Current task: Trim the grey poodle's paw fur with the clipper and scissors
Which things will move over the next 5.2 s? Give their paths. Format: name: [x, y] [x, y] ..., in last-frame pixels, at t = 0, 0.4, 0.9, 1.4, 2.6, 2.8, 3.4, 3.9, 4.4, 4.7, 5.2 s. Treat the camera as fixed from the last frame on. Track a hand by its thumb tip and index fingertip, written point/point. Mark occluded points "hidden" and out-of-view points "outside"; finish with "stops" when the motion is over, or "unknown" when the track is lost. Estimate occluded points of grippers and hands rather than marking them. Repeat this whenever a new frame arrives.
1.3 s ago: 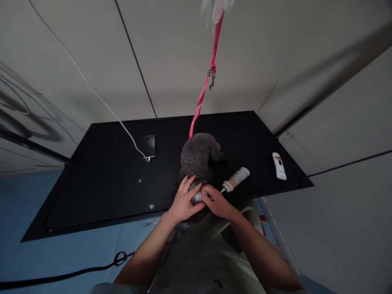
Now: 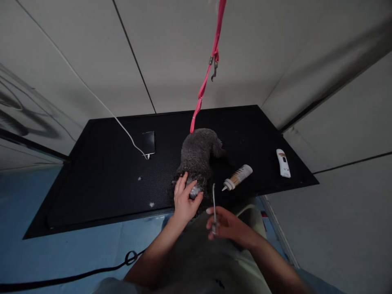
metal grooming scissors: [214, 209] [212, 216] [210, 217] [210, 215] [208, 214] [209, 218] [214, 216] [209, 218] [217, 217] stops
left hand: [199, 192]/[197, 182] [200, 192]/[199, 184] [202, 193]/[202, 185] [203, 192]/[203, 184] [203, 192]/[203, 185] [202, 192]/[202, 185] [203, 195]/[205, 188] [203, 193]/[204, 187] [203, 195]/[205, 188] stops
right hand: [213, 230]/[208, 214] [213, 221]/[201, 216] [208, 231]/[201, 218] [215, 237]/[202, 216] [212, 237]/[202, 215] [210, 239]/[203, 220] [212, 230]/[206, 217] [211, 240]/[203, 220] [218, 233]/[212, 222] [221, 236]/[213, 226] [219, 229]/[212, 221]

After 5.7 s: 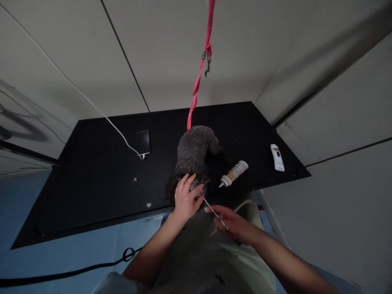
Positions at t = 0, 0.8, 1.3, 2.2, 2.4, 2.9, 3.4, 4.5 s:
metal grooming scissors: [216, 214] [209, 212] [208, 204] [199, 189] [200, 192] [211, 213] [206, 212] [209, 211]
left hand: [200, 194]/[203, 186] [201, 191]/[202, 183] [196, 185]/[200, 186] [181, 180]/[190, 173] [195, 179]/[199, 176] [195, 188]/[194, 179] stops
right hand: [214, 221]/[206, 211] [217, 233]/[205, 217] [211, 217]/[208, 200] [189, 191]/[192, 181] [193, 195]/[194, 184] [215, 221]/[202, 212] [203, 224]/[197, 207] [217, 218]/[201, 209]

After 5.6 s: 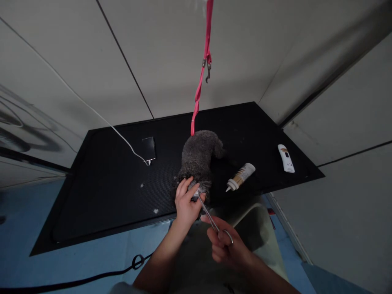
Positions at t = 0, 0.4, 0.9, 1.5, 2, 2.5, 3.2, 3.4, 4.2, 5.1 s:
right hand: [217, 234]/[204, 219] [199, 238]/[198, 219] [200, 238]/[198, 218] [210, 238]/[202, 224] [208, 232]/[203, 220] [204, 240]/[200, 220] [210, 237]/[206, 224] [212, 234]/[207, 221] [219, 239]/[213, 226] [223, 241]/[215, 228]

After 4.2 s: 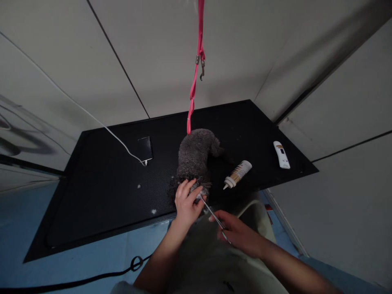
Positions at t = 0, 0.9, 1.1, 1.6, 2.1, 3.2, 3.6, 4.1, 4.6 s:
right hand: [217, 237]/[211, 224] [220, 238]/[212, 226] [219, 227]/[214, 218] [221, 240]/[213, 226] [218, 229]/[212, 219] [215, 232]/[207, 220] [218, 238]/[206, 222] [221, 235]/[210, 221] [221, 233]/[211, 220]

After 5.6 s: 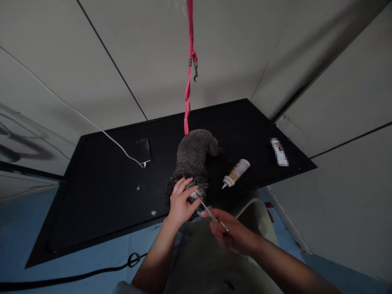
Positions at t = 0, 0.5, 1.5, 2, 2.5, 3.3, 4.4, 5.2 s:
metal grooming scissors: [212, 216] [209, 215] [205, 222] [205, 221] [204, 222] [207, 220] [212, 218] [212, 215]
right hand: [210, 226]/[203, 215] [215, 221]/[201, 215] [204, 240]/[196, 220] [204, 232]/[196, 216] [201, 238]/[194, 220] [207, 234]/[199, 220] [213, 239]/[206, 226] [213, 233]/[206, 222]

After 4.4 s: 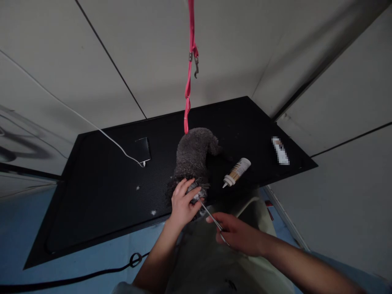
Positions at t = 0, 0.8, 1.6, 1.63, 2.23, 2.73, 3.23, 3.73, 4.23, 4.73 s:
metal grooming scissors: [214, 219] [213, 216] [208, 205] [209, 205] [221, 179] [214, 185] [206, 192] [208, 199] [208, 199] [203, 194]
left hand: [199, 197]/[200, 189] [199, 198]/[202, 189] [199, 190]/[201, 194] [199, 189]/[201, 193] [189, 192]/[193, 199] [156, 241]/[159, 223] [194, 185]/[195, 181] [191, 187]/[189, 178] stops
right hand: [215, 241]/[208, 227] [214, 234]/[207, 222] [211, 221]/[210, 207] [213, 222]/[211, 209] [210, 180]/[209, 180] [190, 194]/[190, 177] [191, 194]/[190, 184] [213, 219]/[208, 196] [222, 212]/[208, 198] [220, 208]/[207, 196]

